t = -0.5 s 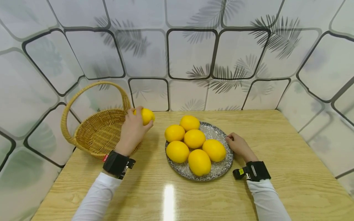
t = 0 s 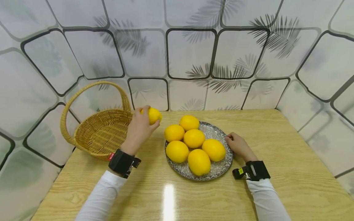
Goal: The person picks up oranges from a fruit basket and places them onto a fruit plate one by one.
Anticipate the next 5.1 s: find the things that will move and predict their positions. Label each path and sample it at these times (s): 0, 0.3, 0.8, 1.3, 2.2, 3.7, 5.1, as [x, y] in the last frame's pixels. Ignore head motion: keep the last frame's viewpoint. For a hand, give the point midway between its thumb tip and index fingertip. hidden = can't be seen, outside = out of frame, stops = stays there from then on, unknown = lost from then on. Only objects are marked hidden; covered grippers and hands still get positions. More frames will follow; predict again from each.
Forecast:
yellow-orange citrus fruit: [152, 115] [157, 116] [164, 117] [173, 119] [186, 121] [208, 124] hidden
left hand: [154, 115] [158, 115] [166, 115] [177, 118] [189, 120] [211, 123] unknown

